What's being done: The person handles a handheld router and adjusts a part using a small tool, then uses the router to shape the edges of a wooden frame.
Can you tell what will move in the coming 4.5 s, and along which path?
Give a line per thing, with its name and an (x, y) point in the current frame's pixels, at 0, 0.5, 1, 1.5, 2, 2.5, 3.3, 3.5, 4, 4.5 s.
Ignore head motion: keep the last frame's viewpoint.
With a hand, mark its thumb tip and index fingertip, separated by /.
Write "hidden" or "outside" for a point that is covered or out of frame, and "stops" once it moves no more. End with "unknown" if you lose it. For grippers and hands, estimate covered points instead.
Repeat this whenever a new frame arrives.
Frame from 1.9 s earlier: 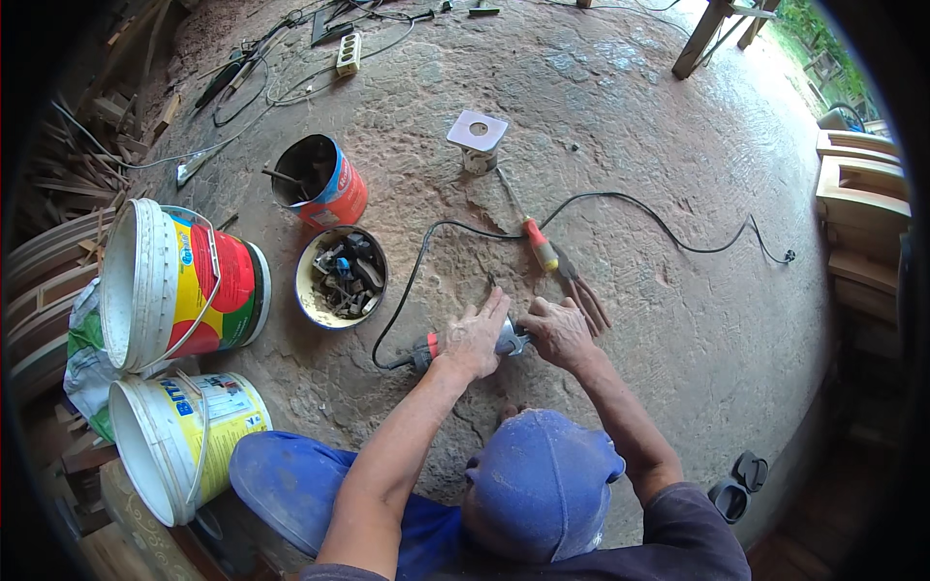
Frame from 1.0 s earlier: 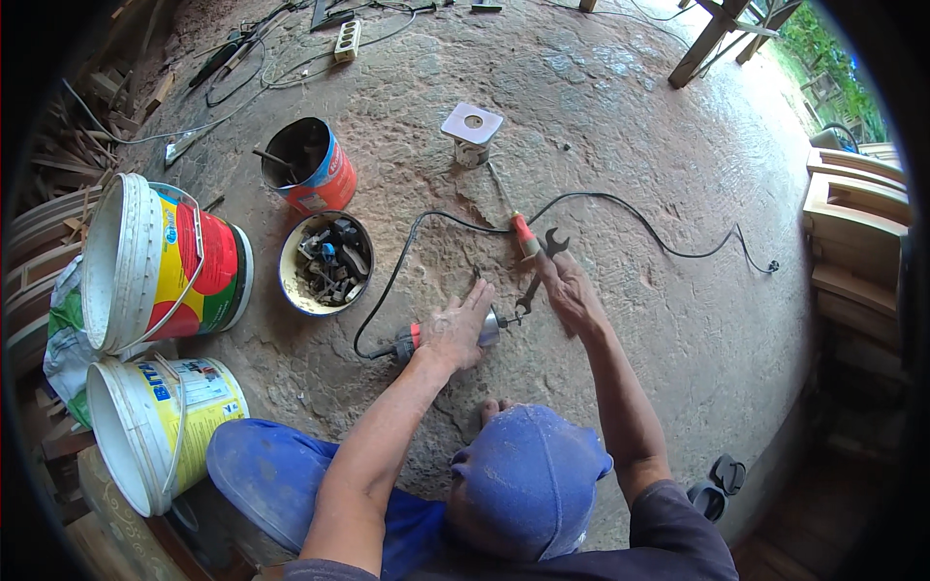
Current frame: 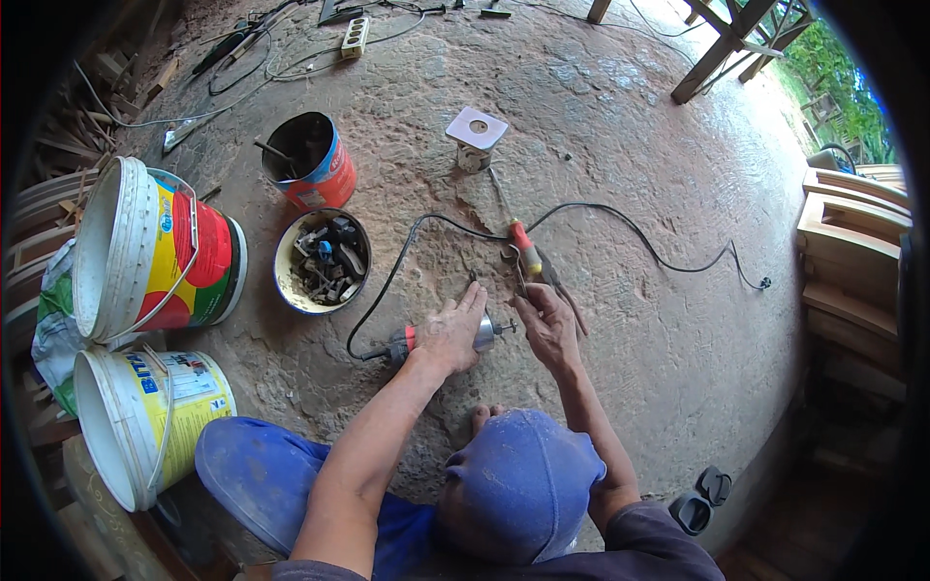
large dark open-ended wrench: (519, 276) (530, 306) (528, 331) (523, 344) (519, 319) (508, 297) (496, 316) (495, 317) (493, 285) (513, 315)
right hand: (519, 301)/(524, 288) (521, 305)/(528, 313) (518, 335)/(521, 329) (513, 344)/(517, 336) (508, 320)/(516, 319) (496, 293)/(512, 299) (468, 240)/(476, 243) (467, 243)/(474, 244) (486, 275)/(489, 258) (511, 292)/(515, 286)

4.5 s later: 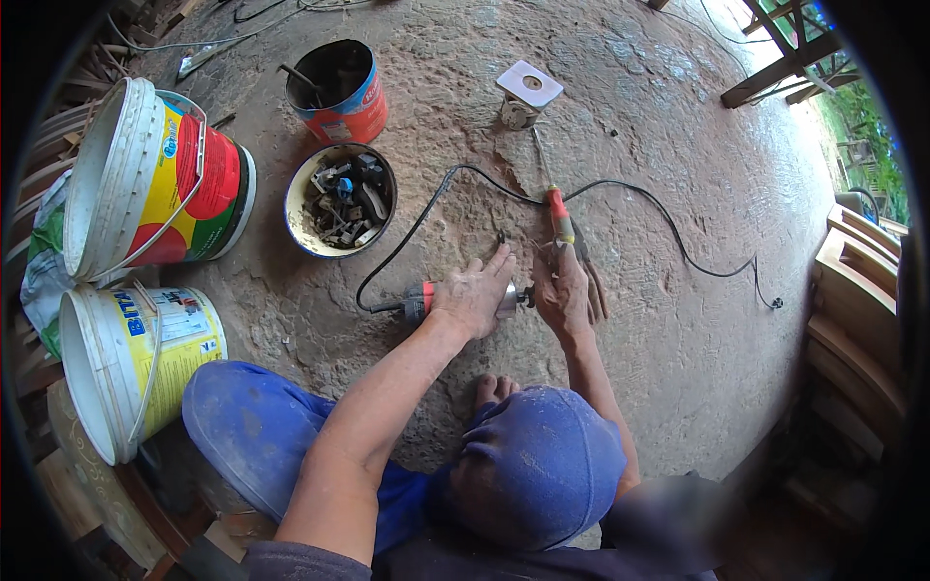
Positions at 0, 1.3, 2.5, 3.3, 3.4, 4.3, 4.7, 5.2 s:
silver and red handheld router: (461, 301) (461, 303) (454, 312) (430, 316) (433, 313) (458, 305) stops
large dark open-ended wrench: (538, 285) (533, 266) (517, 284) (515, 277) (514, 275) (540, 285) (539, 272) (551, 267)
left hand: (489, 317)/(507, 258) (489, 310)/(507, 257) (486, 323)/(504, 266) (486, 313)/(497, 278) (484, 319)/(502, 271) (489, 319)/(506, 262) stops
right hand: (540, 261)/(545, 255) (532, 224)/(533, 203) (513, 210)/(514, 226) (509, 221)/(512, 221) (512, 227)/(516, 221) (553, 255)/(545, 250) (566, 215)/(539, 204) (568, 223)/(536, 232)

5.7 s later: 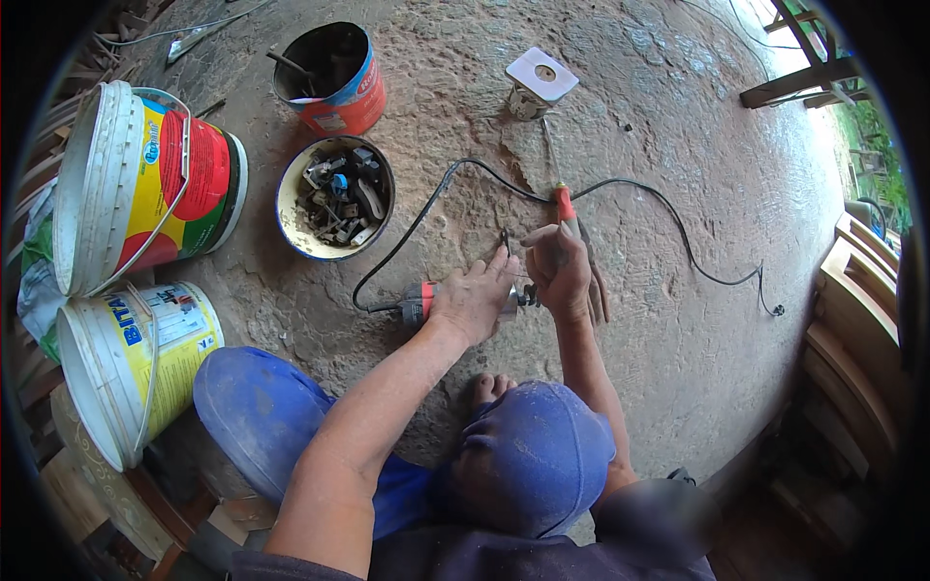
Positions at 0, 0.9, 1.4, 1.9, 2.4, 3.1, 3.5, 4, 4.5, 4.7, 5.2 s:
silver and red handheld router: (458, 302) (455, 302) (446, 312) (419, 308) hidden hidden hidden hidden (450, 308) stops
large dark open-ended wrench: (546, 272) (522, 265) (537, 247) (524, 254) (514, 259) (511, 251) (511, 256) (514, 245) (546, 244) (561, 237) (546, 203)
left hand: (490, 314)/(508, 257) (489, 318)/(511, 263) (490, 320)/(507, 271) (479, 331)/(498, 292) (465, 332)/(485, 294) (468, 320)/(485, 281) (468, 321)/(484, 283) (479, 312)/(493, 272) (492, 311)/(506, 261) (484, 313)/(502, 257) (495, 304)/(510, 272)
right hand: (564, 225)/(530, 242) (533, 208)/(510, 220) (520, 222)/(515, 247) (513, 230)/(508, 253) (502, 237)/(500, 259) (502, 235)/(497, 256) (501, 237)/(497, 259) (501, 229)/(499, 248) (538, 232)/(539, 240) (552, 220)/(552, 229) (525, 212)/(536, 206)

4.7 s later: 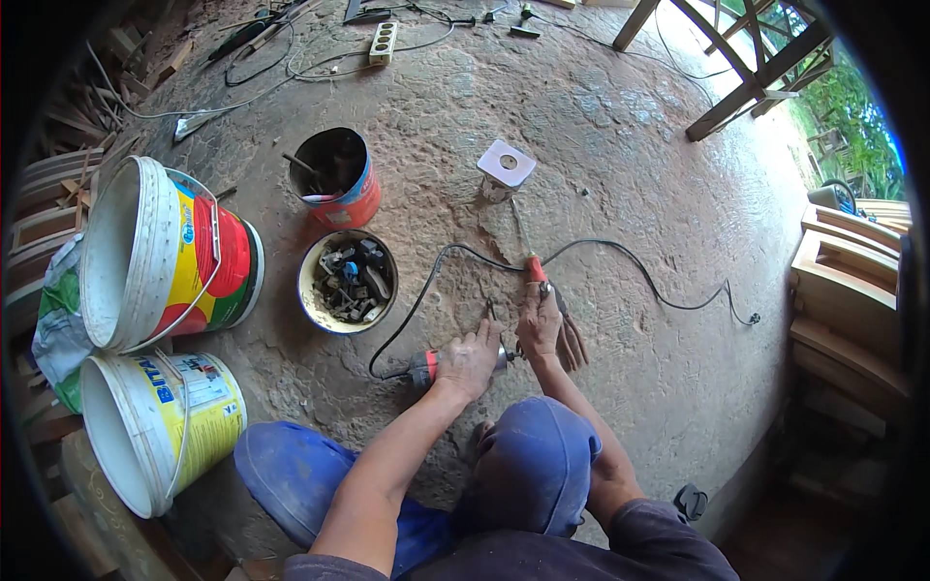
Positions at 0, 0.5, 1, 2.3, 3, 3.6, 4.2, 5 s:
silver and red handheld router: (455, 365) (453, 367) (439, 367) (466, 366) (352, 377) (275, 417) (293, 378) (272, 409)
large dark open-ended wrench: (541, 298) (524, 269) (362, 257) (377, 290) stops
screwdriver with red and yellow handle: (532, 259) (532, 259) (532, 259) (554, 301) (532, 301) (612, 198) (459, 261) (496, 179)
rusty pliers: (570, 334) (570, 334) (570, 334) hidden (562, 336) (574, 219) (482, 284) (434, 278)
left hand: (484, 371)/(494, 321) (492, 363)/(501, 333) (501, 375)/(506, 345) (484, 379)/(484, 343) (374, 368)/(365, 342) (275, 403)/(272, 390) (288, 360)/(292, 354) (258, 392)/(288, 387)
right hand: (532, 285)/(533, 292) (509, 281)/(518, 275) (372, 280)/(361, 265) (566, 327)/(573, 317) (552, 330)/(559, 320) (589, 193)/(585, 197) (471, 277)/(453, 265) (496, 192)/(508, 174)

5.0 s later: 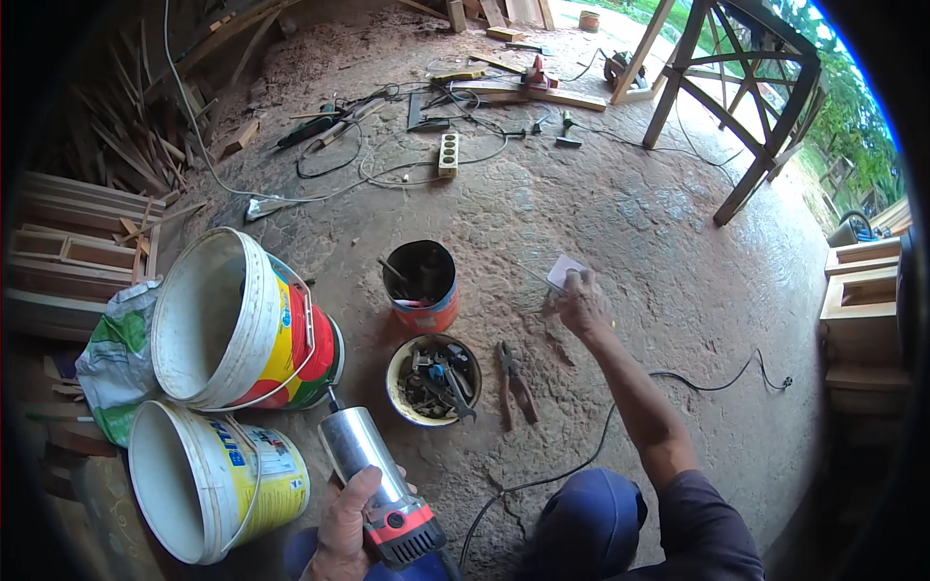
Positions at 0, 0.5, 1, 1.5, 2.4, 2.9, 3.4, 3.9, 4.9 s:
silver and red handheld router: (378, 487) (390, 476) hidden hidden hidden hidden outside outside outside
screwdriver with red and yellow handle: (559, 289) (618, 343) (868, 422) hidden hidden hidden hidden hidden outside
clear router base with square plate: (565, 280) (615, 359) (844, 456) hidden hidden hidden hidden hidden outside
left hand: (371, 471)/(389, 469) (401, 465)/(395, 453) unknown
right hand: (558, 300)/(567, 283) (622, 378)/(634, 364) (847, 471)/(839, 470) unknown

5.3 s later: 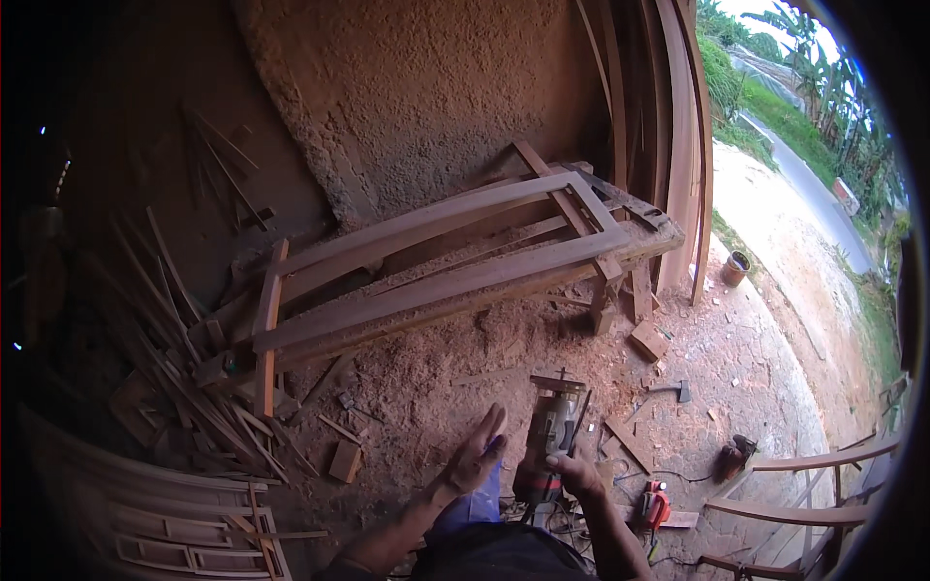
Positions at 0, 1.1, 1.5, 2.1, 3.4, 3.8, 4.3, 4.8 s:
silver and red handheld router: (548, 447) (605, 353) (589, 350) (539, 326) (318, 302) (243, 303) (226, 302) (234, 304)
screwdriver with red and yellow handle: (580, 421) (641, 342) (628, 339) (581, 314) (326, 268) (315, 289) (300, 364) (310, 365)
clear router base with square plate: (558, 399) (635, 322) (622, 318) (576, 298) (313, 271) (259, 292) (254, 304) (254, 319)
long rectangular wooden frame: (443, 259) (496, 227) (463, 196) (480, 253) (384, 269) stops
left hand: (503, 435)/(488, 402) (399, 268)/(413, 235) (380, 164)/(368, 155) (399, 203)/(389, 219) (317, 291)/(311, 276) (263, 296)/(255, 291) (239, 304)/(234, 299) (239, 308)/(240, 305)
right hand: (550, 461)/(536, 440) (608, 354)/(604, 351) (596, 349)/(595, 355) (540, 321)/(547, 327) (322, 276)/(314, 295) (300, 296)/(312, 304) (296, 369)/(298, 372) (307, 365)/(303, 365)

